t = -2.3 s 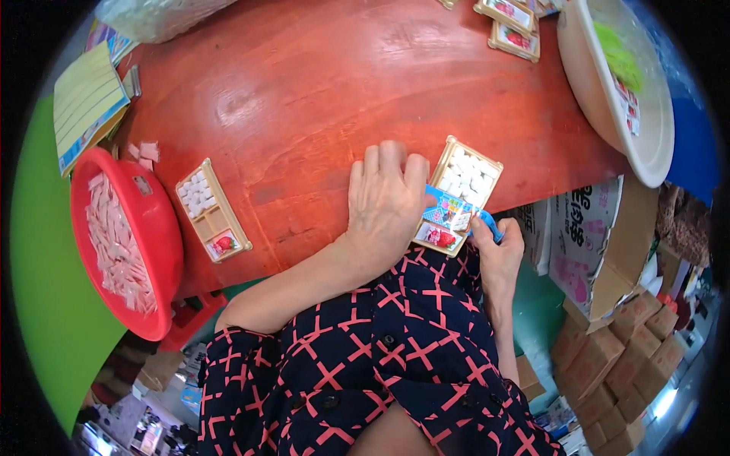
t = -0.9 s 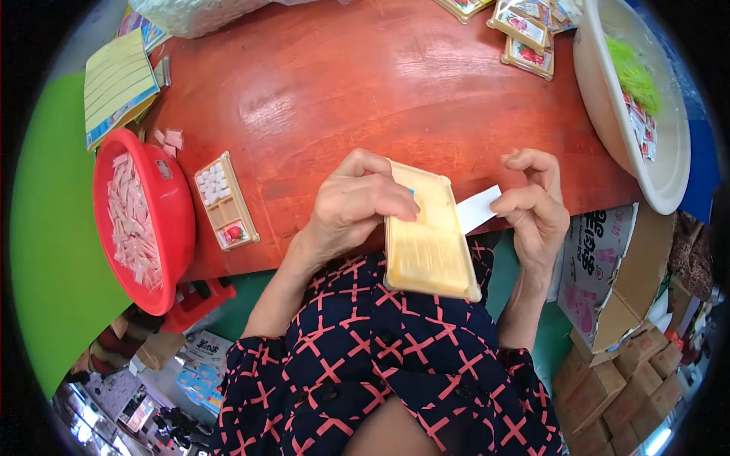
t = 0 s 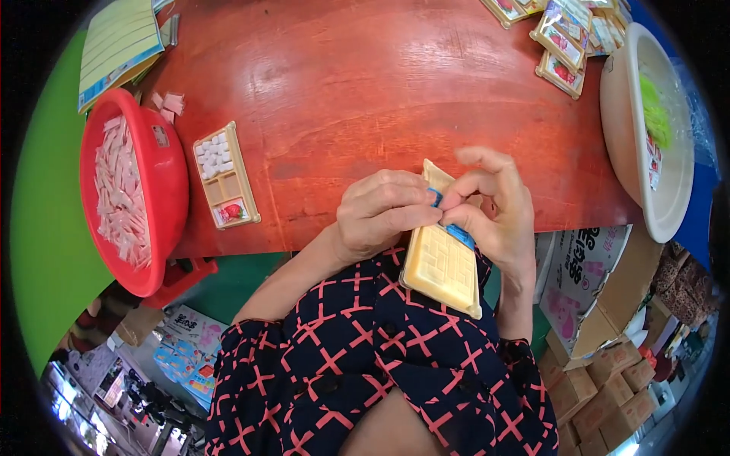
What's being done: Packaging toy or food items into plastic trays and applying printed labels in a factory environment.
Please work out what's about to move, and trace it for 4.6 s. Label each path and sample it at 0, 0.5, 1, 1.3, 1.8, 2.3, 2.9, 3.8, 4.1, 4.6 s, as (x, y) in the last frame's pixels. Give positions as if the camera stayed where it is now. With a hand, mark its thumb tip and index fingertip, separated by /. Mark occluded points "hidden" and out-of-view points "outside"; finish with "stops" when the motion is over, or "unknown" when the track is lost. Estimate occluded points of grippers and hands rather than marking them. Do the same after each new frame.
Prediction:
tan tray of white candies: (443, 242) (428, 134) (470, 114) (502, 95) outside outside stops
blue printed label strip: (455, 230) (417, 162) (462, 133) (491, 109) outside hidden hidden hidden hidden hidden
tan tray of white candies: (225, 176) (225, 176) (261, 155) (347, 114) (382, 104) (380, 116) stops
blue printed label strip: hidden hidden hidden hidden hidden (125, 86) (108, 77) (113, 57) (118, 61) (110, 70)
yellow label backing sheet: (119, 48) (119, 48) (119, 48) (119, 48) (119, 48) (105, 64) (104, 78) hidden hidden hidden
left hand: (430, 219)/(432, 210) (400, 173)/(379, 121) (282, 180)/(244, 158) (368, 144)/(333, 104) (360, 117)/(328, 80) (101, 101)/(96, 108) (99, 83)/(70, 79) (99, 79)/(98, 70) (101, 78)/(104, 75) (91, 72)/(108, 66)
right hand: (447, 215)/(446, 190) (425, 161)/(429, 122) (465, 128)/(472, 90) (511, 96)/(535, 55) unknown

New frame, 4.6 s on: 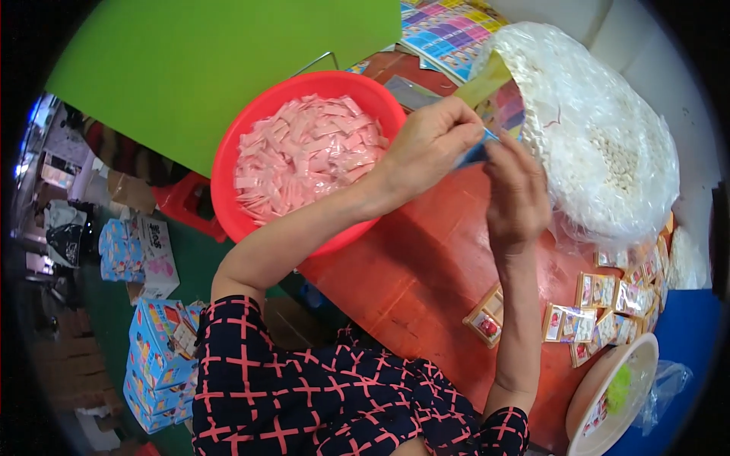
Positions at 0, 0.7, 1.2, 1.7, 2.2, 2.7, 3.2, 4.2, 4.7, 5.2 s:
tan tray of white candies: (488, 316) (488, 316) (488, 316) (488, 316) (488, 316) (498, 300) (498, 311) (488, 320) (497, 332) (499, 328)
blue printed label strip: (479, 146) (488, 161) (471, 178) (525, 201) (545, 385) (539, 373) (544, 379) (542, 378) (541, 386) (555, 386)
yellow label backing sheet: (493, 97) (484, 103) (491, 118) (458, 117) (417, 58) stops
clear plastic lid: hidden hidden hidden hidden hidden hidden hidden (484, 318) (475, 328) (460, 327)
left hand: (479, 127)/(477, 137) (479, 157)/(482, 148) (478, 153)/(476, 156) (412, 49)/(406, 43) (304, 9)/outside (483, 320)/(513, 297) (498, 301)/(514, 260) (484, 317)/(514, 328) (474, 314)/(506, 319) (502, 244)/(521, 240)
right hand: (497, 164)/(493, 141) (491, 164)/(493, 157) (491, 179)/(491, 160) (576, 241)/(576, 240) (566, 434)/(571, 420) (562, 417)/(559, 407) (567, 420)/(567, 412) (570, 418)/(572, 406) (566, 424)/(564, 416) (575, 424)/(576, 415)

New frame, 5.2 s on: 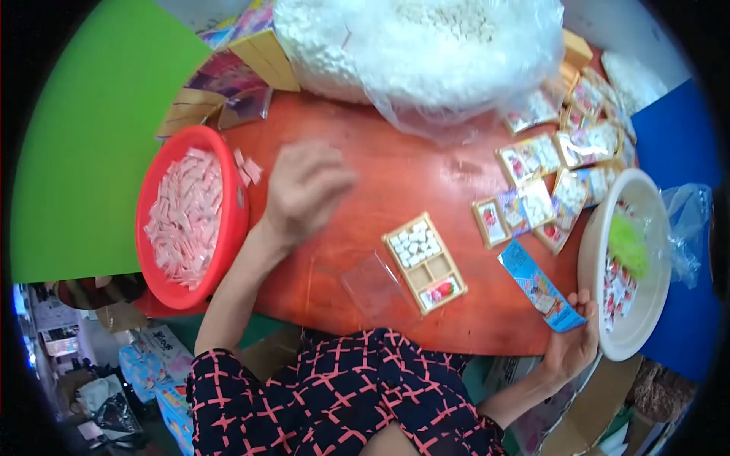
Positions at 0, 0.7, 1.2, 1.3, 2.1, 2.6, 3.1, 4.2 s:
blue printed label strip: (540, 287) (534, 297) (528, 286) (527, 288) (529, 287) (531, 305) (511, 313) (515, 304)
left hand: (344, 184)/(353, 168) (457, 22)/(460, 18) (461, 30)/(464, 27) (461, 28)/(465, 22) (449, 14)/(451, 10) (443, 83)/(437, 84) (411, 247)/(418, 237) (430, 285)/(433, 221)
right hand: (592, 319)/(587, 307) (587, 325)/(578, 325) (576, 306)/(570, 308) (576, 305)/(569, 307) (578, 312)/(570, 314) (586, 333)/(580, 332) (573, 338)/(568, 338) (574, 331)/(569, 322)

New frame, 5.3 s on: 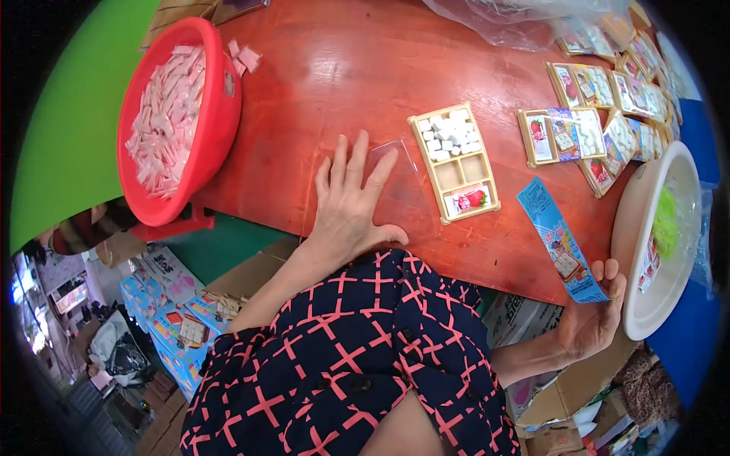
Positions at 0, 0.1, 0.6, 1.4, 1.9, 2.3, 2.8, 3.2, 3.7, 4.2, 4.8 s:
blue printed label strip: (560, 242) (553, 243) (552, 250) (550, 247) (551, 239) (549, 238) (550, 233) (543, 252) (555, 235) (549, 242) (558, 196)
clear plastic lid: (394, 188) (393, 193) (396, 205) (405, 217) (405, 217) (405, 217) (405, 217) (405, 217) (401, 212) (453, 165) hidden
left hand: (400, 223)/(382, 147) (390, 226)/(382, 154) (379, 197)/(392, 164) (441, 139)/(442, 124) (433, 117)/(432, 98) (460, 185)/(460, 111) (464, 198)/(475, 127) (437, 163)/(442, 90) (387, 234)/(388, 194) (437, 135)/(433, 106) (475, 139)/(476, 102)
right hand: (611, 304)/(611, 295) (611, 301)/(611, 292) (610, 304)/(606, 298) (608, 296)/(604, 292) (610, 289)/(604, 282) (608, 285)/(601, 281) (607, 280)/(601, 278) (604, 303)/(599, 300) (607, 290)/(602, 284) (603, 298)/(599, 294) (597, 243)/(607, 221)

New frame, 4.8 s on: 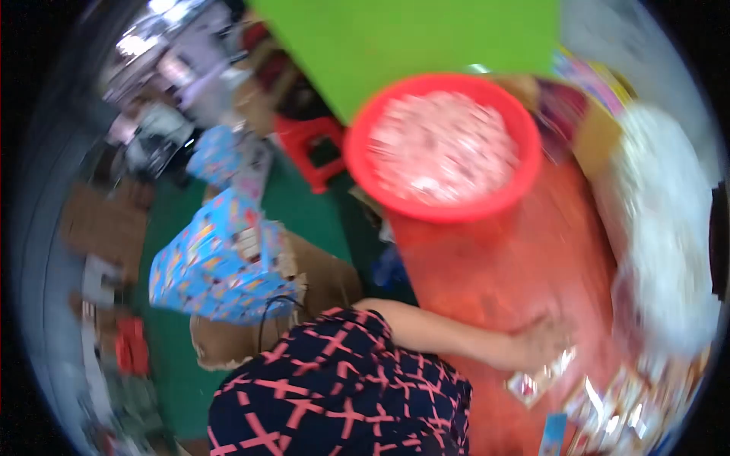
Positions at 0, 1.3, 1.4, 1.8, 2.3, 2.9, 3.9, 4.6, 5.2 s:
tan tray of white candies: (541, 374) (541, 374) (541, 374) (541, 374) (541, 374) (541, 374) (541, 374) (541, 374) (556, 361)
blue printed label strip: (552, 435) hidden hidden hidden (561, 380) (555, 412) (544, 387) (546, 387) (552, 362)
left hand: (549, 365)/(573, 348) (540, 405)/(580, 367) (544, 399)/(594, 360) (544, 400)/(587, 362) (537, 399)/(577, 361) (562, 353)/(582, 336) (536, 363)/(550, 340) (541, 367)/(557, 330) (549, 347)/(566, 307)
right hand: outside (599, 448)/(610, 436) (601, 450)/(612, 436) outside/(607, 441) (592, 446)/(597, 426) outside/(590, 450) (569, 430)/(571, 413) (562, 410)/(565, 422) (570, 378)/(575, 397)

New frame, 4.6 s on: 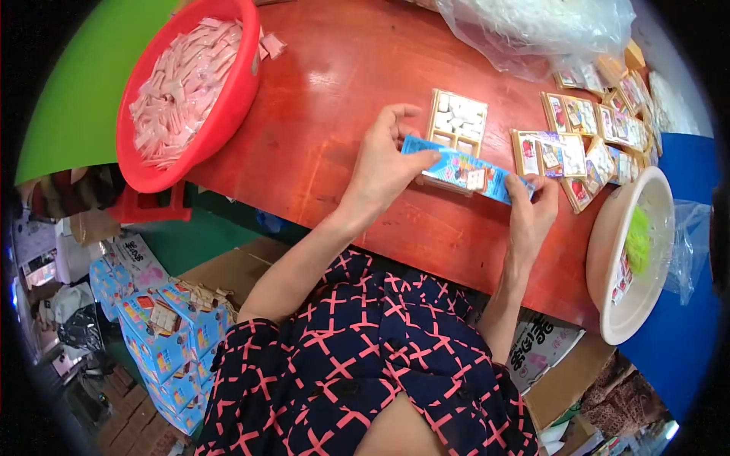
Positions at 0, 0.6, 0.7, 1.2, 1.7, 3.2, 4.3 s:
tan tray of white candies: (454, 142) (448, 139) (448, 138) (400, 197) (337, 228) (368, 153) (399, 248)
blue printed label strip: (465, 170) (448, 144) (449, 145) (407, 209) (346, 236) (381, 166) (406, 226)
clear plastic lid: (455, 138) (450, 136) (449, 135) (400, 194) (335, 226) (364, 150) hidden
left hand: (436, 157)/(417, 113) (430, 134)/(405, 87) (426, 137)/(406, 90) (378, 213)/(360, 163) (324, 240)/(316, 227) (364, 167)/(363, 155) (390, 238)/(384, 225)
right hand: (510, 176)/(526, 184) (486, 142)/(512, 154) (483, 141)/(509, 151) (435, 195)/(467, 189) (368, 209)/(389, 190) (403, 156)/(419, 145) (404, 234)/(396, 225)

